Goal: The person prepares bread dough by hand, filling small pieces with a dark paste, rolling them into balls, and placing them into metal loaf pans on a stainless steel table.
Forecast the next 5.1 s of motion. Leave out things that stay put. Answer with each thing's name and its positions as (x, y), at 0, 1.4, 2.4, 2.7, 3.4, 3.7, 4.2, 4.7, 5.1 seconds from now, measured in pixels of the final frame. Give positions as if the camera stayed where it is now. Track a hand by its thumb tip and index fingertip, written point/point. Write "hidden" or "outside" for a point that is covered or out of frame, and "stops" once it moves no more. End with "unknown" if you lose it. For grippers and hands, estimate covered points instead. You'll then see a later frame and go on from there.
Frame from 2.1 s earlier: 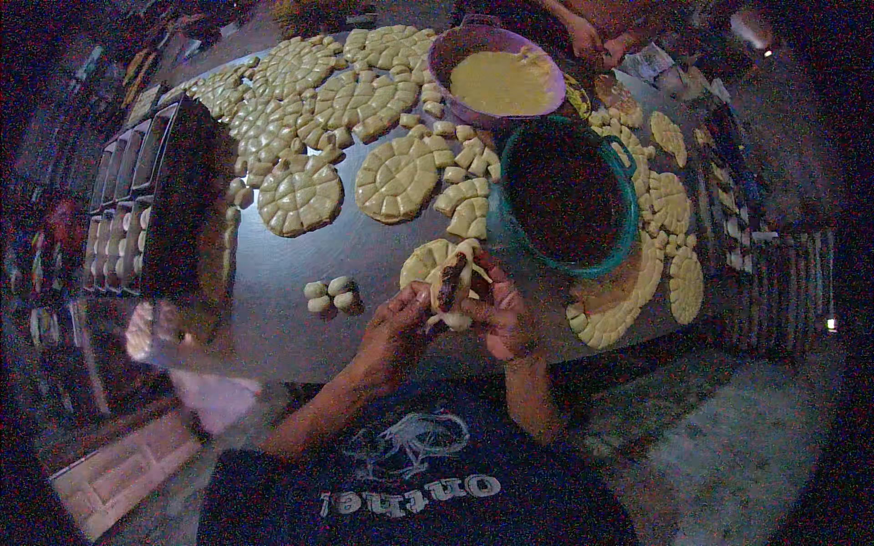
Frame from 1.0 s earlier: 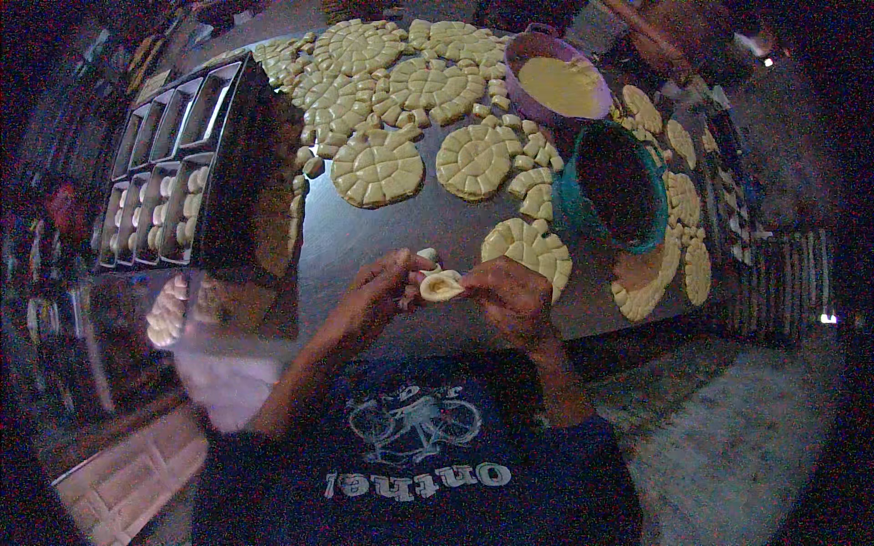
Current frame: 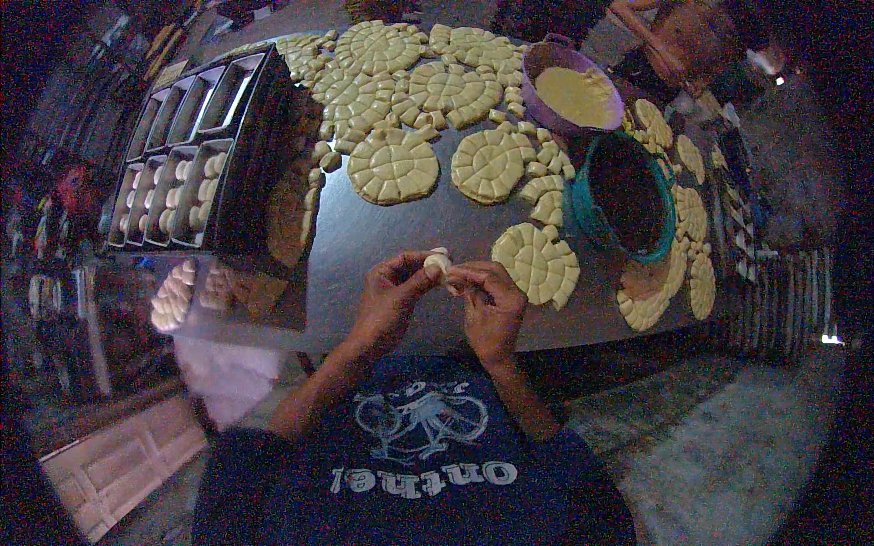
dough piece with dark filling: (437, 263) (446, 311) (461, 250) stops
dough piece with yellow filling: hidden hidden (558, 303) (554, 317) (499, 294) (521, 268) (557, 223) (542, 109) (535, 117)
left hand: (433, 266)/(439, 258) (453, 319)/(445, 279) (398, 284)/(395, 269) (425, 267)/(425, 255) (503, 257)/(511, 254) (542, 278)/(536, 243) (529, 250)/(529, 234) (390, 275)/(389, 272) (399, 274)/(397, 272)
right hand: (455, 282)/(453, 270) (463, 313)/(459, 290) (553, 309)/(558, 300) (558, 323)/(559, 318) (504, 306)/(507, 288) (516, 287)/(513, 274) (558, 230)/(552, 206) (547, 108)/(535, 100) (542, 113)/(524, 112)

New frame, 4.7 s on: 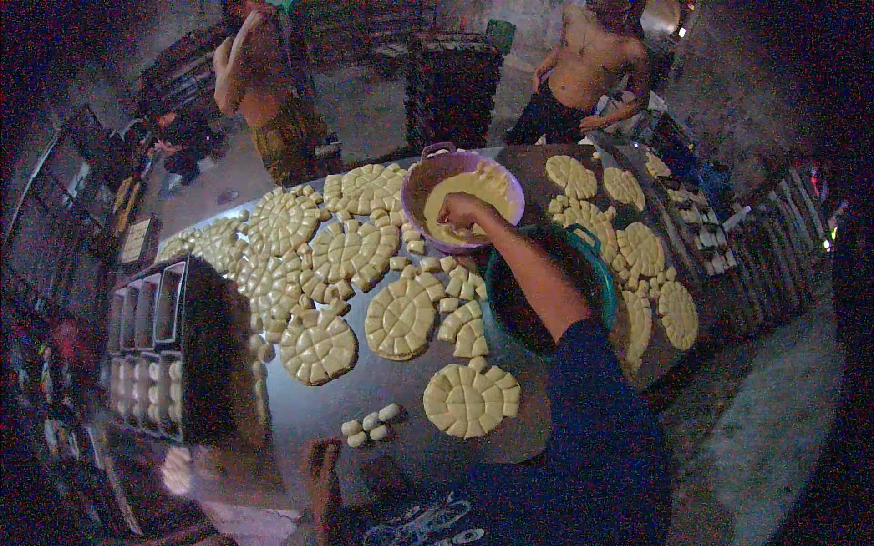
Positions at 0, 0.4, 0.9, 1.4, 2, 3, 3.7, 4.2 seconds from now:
dough piece with yellow filling: (448, 228) (445, 237) (439, 226) (382, 389) (355, 433) (357, 448) (352, 439) (363, 443)
left hand: (332, 448)/(333, 444) (337, 448)/(337, 444) (340, 439)/(346, 432) (365, 411)/(381, 400) (330, 433)/(337, 432) (349, 438)/(361, 427) (349, 451)/(350, 426) (356, 443)/(363, 432)
right hand: (452, 225)/(438, 221) (450, 231)/(434, 235) (447, 229)/(430, 221) (394, 407)/(379, 352) (377, 441)/(365, 416) (375, 452)/(353, 445) (363, 440)/(365, 430) (369, 456)/(357, 450)

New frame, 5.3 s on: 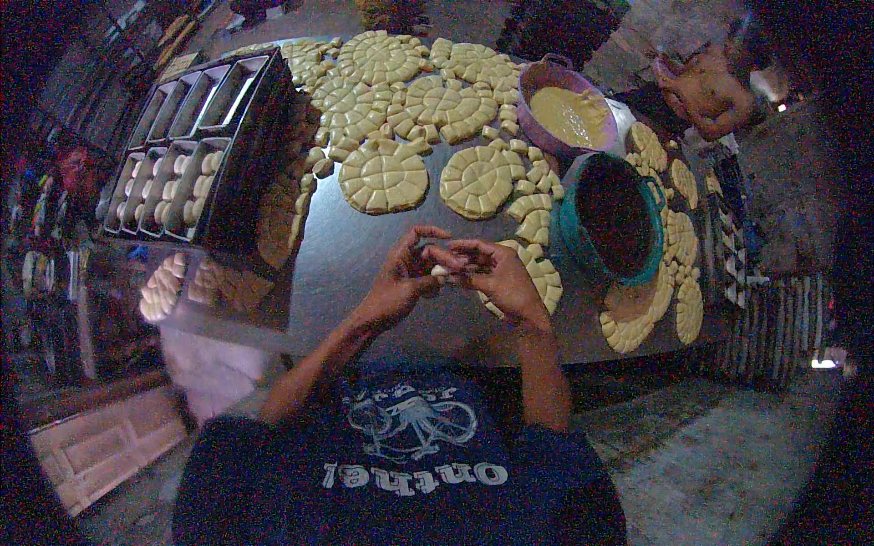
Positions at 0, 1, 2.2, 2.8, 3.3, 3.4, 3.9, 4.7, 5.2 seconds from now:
bunch of small dough balls: hidden (436, 266) (439, 273) (416, 275) (416, 281) (419, 281) (422, 279) (413, 276) (411, 277)
left hand: (448, 272)/(443, 238) (435, 262)/(434, 251) (415, 283)/(416, 259) (403, 278)/(406, 254) (385, 289)/(391, 268) (389, 291)/(399, 271) (388, 287)/(407, 271) (380, 281)/(390, 259) (382, 285)/(390, 263)
right hand: (455, 273)/(451, 249) (456, 292)/(454, 270) (442, 286)/(434, 257) (423, 297)/(419, 256) (407, 299)/(410, 260) (408, 300)/(413, 262) (413, 299)/(416, 258) (408, 293)/(409, 257) (406, 298)/(407, 257)

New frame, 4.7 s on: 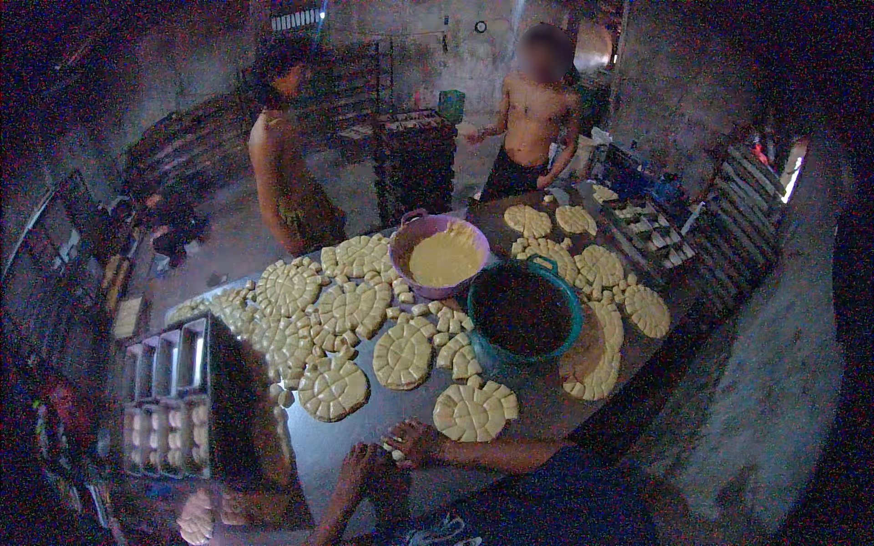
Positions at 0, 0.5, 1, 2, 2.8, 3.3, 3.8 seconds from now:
bunch of small dough balls: (396, 449) (394, 451) (389, 451) (393, 444) (355, 430) (148, 377) (141, 367)
left hand: (374, 464)/(373, 445) (375, 467)/(372, 448) (377, 463)/(377, 451) (388, 457)/(376, 450) (357, 442)/(347, 434) (149, 387)/(146, 384) (147, 381)/(141, 371)
right hand: (399, 463)/(385, 437) (398, 467)/(382, 438) (400, 467)/(385, 440) (396, 454)/(386, 434) (360, 441)/(345, 428) (160, 374)/(158, 363) (144, 363)/(140, 359)

